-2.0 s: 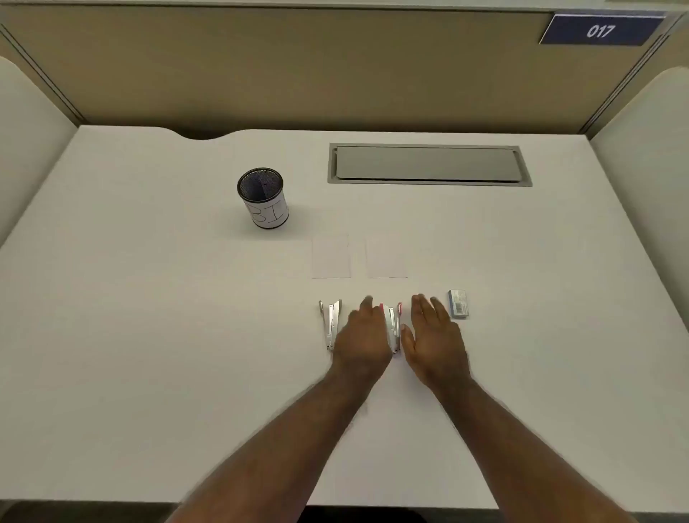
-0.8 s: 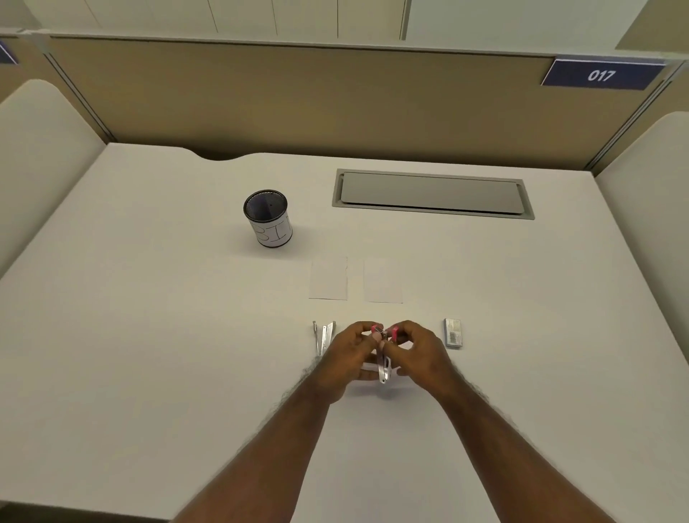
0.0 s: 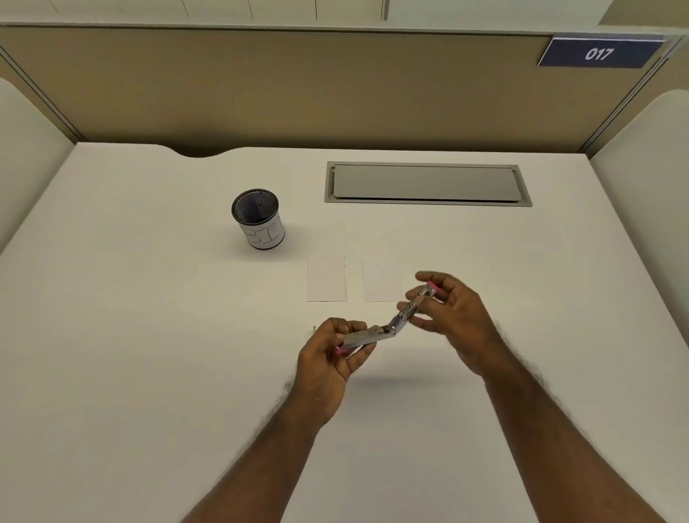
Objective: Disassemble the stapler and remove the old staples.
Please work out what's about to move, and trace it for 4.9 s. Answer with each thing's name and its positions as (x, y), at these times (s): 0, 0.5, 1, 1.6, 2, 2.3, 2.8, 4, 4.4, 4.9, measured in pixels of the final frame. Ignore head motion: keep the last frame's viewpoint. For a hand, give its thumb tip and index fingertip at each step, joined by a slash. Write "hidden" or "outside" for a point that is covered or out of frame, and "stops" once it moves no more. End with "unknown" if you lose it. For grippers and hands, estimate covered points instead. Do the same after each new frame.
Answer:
metal stapler with pink tips: (390, 328) (382, 344) (387, 340) (391, 357) (392, 352) (396, 349) (402, 347) (408, 365) (400, 362) (402, 360)
left hand: (346, 338)/(351, 336) (380, 310)/(405, 313) (382, 303)/(402, 291) (388, 315)/(410, 305) (389, 309)/(410, 298) (395, 307)/(415, 298) (401, 306)/(419, 298) (410, 324)/(430, 325) (401, 318)/(418, 309) (409, 322)/(427, 321)
right hand: (415, 298)/(414, 279) (389, 294)/(378, 261) (390, 308)/(383, 276) (395, 324)/(391, 308) (406, 328)/(405, 326) (408, 323)/(407, 306) (413, 328)/(414, 317) (425, 322)/(418, 318) (412, 340)/(417, 338) (420, 337)/(421, 328)

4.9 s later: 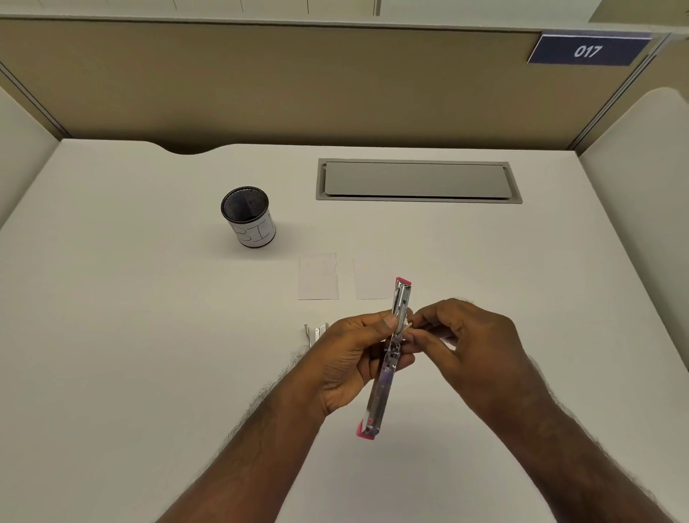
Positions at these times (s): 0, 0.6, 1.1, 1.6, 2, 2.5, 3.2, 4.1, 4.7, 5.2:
metal stapler with pink tips: (390, 358) (391, 366) (395, 364) (396, 381) (399, 369) (397, 370) (399, 371) (398, 375) (398, 392) (396, 397)
left hand: (398, 320)/(416, 319) (400, 321)/(418, 325) (398, 320)/(417, 327) (399, 331)/(417, 338) (401, 320)/(423, 324) (396, 318)/(420, 318) (399, 321)/(424, 325) (403, 334)/(425, 332) (408, 351)/(425, 354) (408, 357)/(423, 361)
right hand: (408, 335)/(409, 326) (409, 341)/(407, 335) (419, 330)/(413, 334) (404, 368)/(409, 364) (402, 351)/(407, 326) (408, 341)/(385, 316) (407, 322)/(401, 316) (403, 330)/(410, 330) (414, 350)/(417, 355) (411, 357)/(411, 363)

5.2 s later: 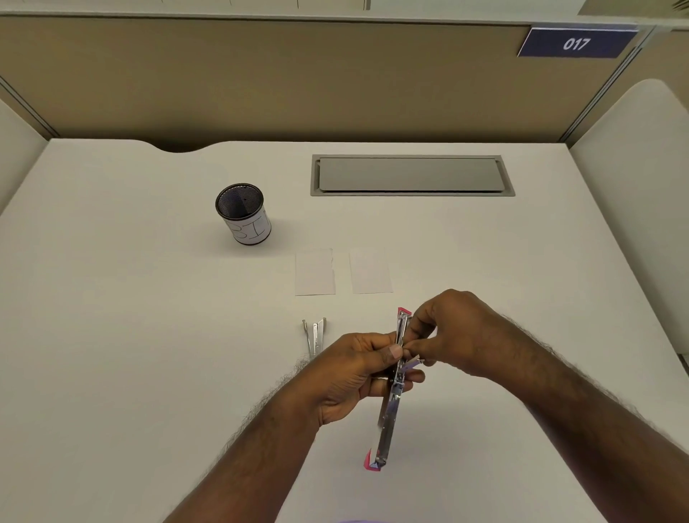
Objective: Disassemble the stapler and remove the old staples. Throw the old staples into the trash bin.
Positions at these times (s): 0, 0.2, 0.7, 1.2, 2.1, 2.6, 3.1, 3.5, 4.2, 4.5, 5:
metal stapler with pink tips: (395, 387) (392, 391) (393, 395) (394, 402) (386, 388) (379, 382) (360, 361) (376, 356) (382, 356) (379, 356) (375, 365)
small piece of old staples: hidden hidden hidden hidden hidden (393, 333) (399, 313) (402, 320) (410, 329) (409, 331) (367, 316)
left hand: (406, 347)/(421, 351) (402, 354)/(422, 355) (403, 362)/(419, 362) (404, 367)/(422, 366) (390, 354)/(408, 349) (380, 350)/(399, 343) (364, 334)/(372, 329) (381, 329)/(386, 329) (375, 332)/(379, 342) (374, 329)/(377, 332) (313, 310)/(317, 301)
right hand: (409, 347)/(409, 353) (408, 356)/(408, 360) (408, 361)/(406, 361) (410, 365)/(411, 368) (400, 344)/(408, 343) (397, 336)/(397, 328) (402, 314)/(394, 307) (405, 320)/(397, 313) (413, 330)/(406, 323) (412, 332)/(405, 324) (366, 323)/(365, 313)

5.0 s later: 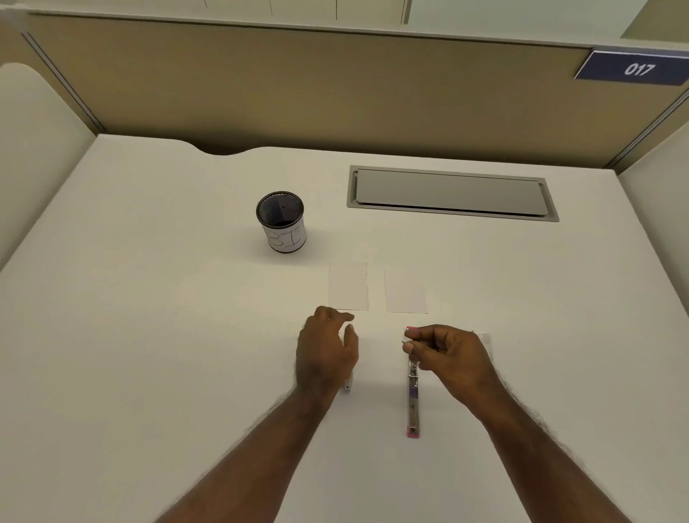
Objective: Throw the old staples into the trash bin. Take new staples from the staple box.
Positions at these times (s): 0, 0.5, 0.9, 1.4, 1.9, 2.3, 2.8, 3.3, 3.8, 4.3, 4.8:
small piece of old staples: (407, 340) (314, 261) (281, 213) hidden hidden hidden hidden hidden hidden hidden hidden
small white and blue staple box: (486, 345) (486, 345) (486, 345) (486, 345) (486, 345) (486, 345) (486, 345) (479, 341) (497, 341) (498, 330) (502, 325)
left hand: (348, 327)/(351, 317) (296, 313)/(286, 283) (294, 308)/(287, 282) (293, 305)/(286, 280) (290, 307)/(284, 283) (315, 326)/(312, 299) (402, 363)/(399, 324) (465, 375)/(472, 337) (482, 325)/(487, 317) (488, 314)/(490, 310) (481, 305)/(497, 304)
right hand: (405, 347)/(406, 336) (312, 262)/(315, 260) (281, 212)/(285, 213) (281, 212)/(283, 216) (293, 218)/(295, 220) (374, 312)/(385, 281) (477, 375)/(493, 339) (471, 351)/(478, 338) (489, 356)/(502, 339) (499, 358)/(506, 336) (519, 356)/(523, 347)

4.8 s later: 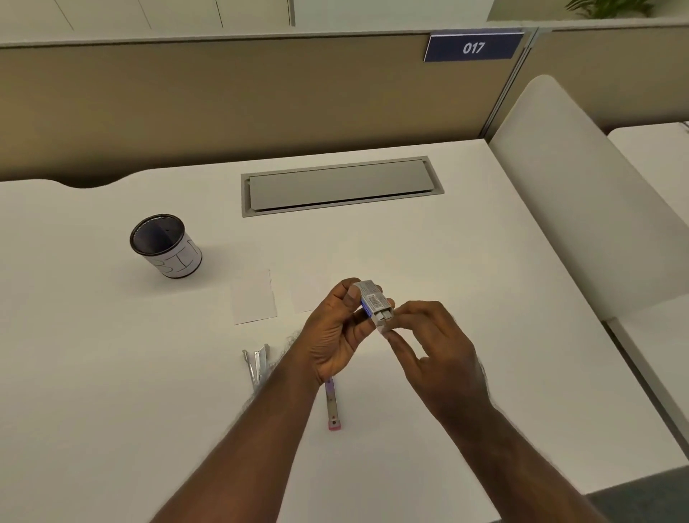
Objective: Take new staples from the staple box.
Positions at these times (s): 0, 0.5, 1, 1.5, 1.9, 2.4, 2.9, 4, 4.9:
left hand: (355, 289)/(370, 284) (356, 292)/(369, 288) (369, 290)/(368, 294) (372, 297)/(371, 294) (371, 299)/(368, 296) (377, 309)/(373, 304) (365, 300)/(362, 296) (368, 310)/(363, 306) (367, 306)/(363, 301)
right hand: (391, 328)/(393, 320) (392, 317)/(388, 312) (395, 321)/(393, 323) (390, 326)/(386, 322) (387, 326)/(389, 329) (392, 328)/(397, 339) (390, 330)/(384, 333) (387, 331)/(390, 335) (391, 328)/(396, 332)

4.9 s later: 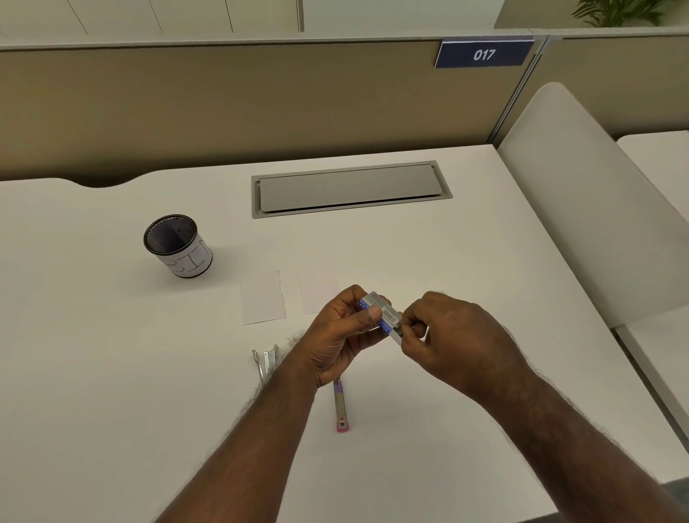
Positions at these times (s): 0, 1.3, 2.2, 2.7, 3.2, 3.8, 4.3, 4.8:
small white and blue staple box: (381, 314) (374, 303) (386, 304) (393, 305) (394, 305) (400, 314) (390, 308) (391, 310)
strip of new staples: hidden (395, 358) (396, 368) (404, 365) (404, 366) (402, 368) (403, 370) (400, 374)
left hand: (380, 308)/(377, 303) (367, 293)/(368, 274) (390, 311)/(395, 278) (394, 314)/(401, 278) (396, 314)/(403, 281) (401, 321)/(409, 289) (387, 311)/(396, 283) (399, 319)/(400, 290)
right hand: (404, 330)/(409, 334) (407, 351)/(405, 350) (404, 357)/(405, 359) (412, 355)/(413, 354) (412, 358)/(413, 358) (410, 364)/(411, 367) (409, 368)/(412, 369) (409, 370)/(408, 367)

